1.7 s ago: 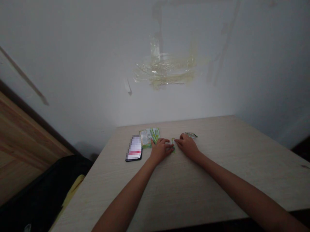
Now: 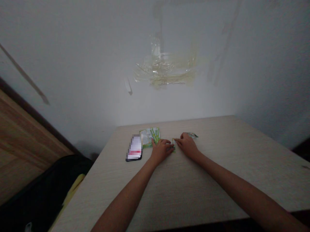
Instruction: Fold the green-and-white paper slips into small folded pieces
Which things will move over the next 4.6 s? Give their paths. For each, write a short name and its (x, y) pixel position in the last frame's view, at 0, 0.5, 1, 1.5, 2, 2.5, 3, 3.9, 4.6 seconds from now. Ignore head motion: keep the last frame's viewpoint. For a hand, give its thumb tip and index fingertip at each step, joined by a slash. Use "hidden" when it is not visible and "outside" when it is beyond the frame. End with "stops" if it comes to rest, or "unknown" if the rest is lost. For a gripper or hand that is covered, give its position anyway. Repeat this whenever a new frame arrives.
right hand: (177, 142)/(175, 140) (177, 141)/(175, 139) (177, 142)/(175, 141) (178, 146)/(175, 148) (178, 150)/(177, 151) (178, 153)/(176, 155) (179, 155)/(176, 156) (178, 146)/(176, 146) (178, 142)/(174, 138)

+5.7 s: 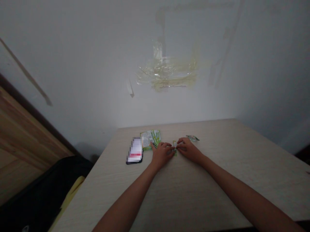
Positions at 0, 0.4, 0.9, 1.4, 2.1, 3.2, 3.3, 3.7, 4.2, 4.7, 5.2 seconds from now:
right hand: (179, 149)/(176, 149) (178, 149)/(176, 148) (178, 149)/(176, 148) (177, 149)/(176, 148) (177, 151)/(177, 152) (178, 152)/(177, 152) (178, 151)/(177, 151) (178, 149)/(176, 149) (178, 150)/(177, 149) (178, 145)/(175, 144) (178, 144)/(174, 142)

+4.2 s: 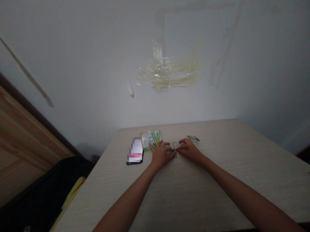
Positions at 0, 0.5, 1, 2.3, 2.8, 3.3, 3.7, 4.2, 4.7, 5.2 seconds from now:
left hand: (175, 155)/(175, 151) (175, 155)/(175, 151) (175, 155)/(175, 151) (175, 154)/(175, 151) (174, 153)/(175, 150) (174, 153)/(175, 150) (175, 153)/(174, 150) (175, 154)/(175, 150) (174, 154)/(172, 147) (174, 152)/(173, 144)
right hand: (178, 151)/(177, 150) (178, 145)/(175, 144) (179, 145)/(175, 143) (177, 151)/(177, 148) (178, 155)/(176, 148) (179, 155)/(177, 147) (180, 150)/(177, 149) (179, 147)/(175, 143) (181, 148)/(177, 142) (178, 148)/(177, 147)

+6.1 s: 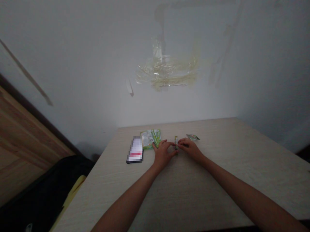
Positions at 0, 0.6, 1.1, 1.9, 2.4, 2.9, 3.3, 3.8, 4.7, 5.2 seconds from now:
left hand: (177, 152)/(175, 145) (175, 151)/(174, 145) (173, 148)/(173, 144) (171, 148)/(174, 143) (170, 147)/(173, 144) (172, 147)/(173, 146) (171, 146)/(172, 144) (170, 146)/(171, 146) (175, 152)/(174, 150) (176, 154)/(176, 149)

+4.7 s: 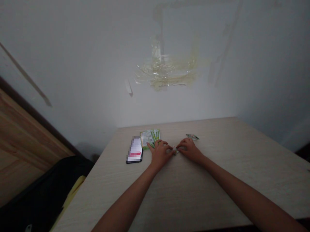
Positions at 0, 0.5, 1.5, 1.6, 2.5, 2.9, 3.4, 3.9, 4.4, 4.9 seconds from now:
left hand: (175, 152)/(173, 150) (176, 153)/(175, 149) (177, 153)/(175, 146) (177, 152)/(175, 146) (178, 151)/(176, 143) stops

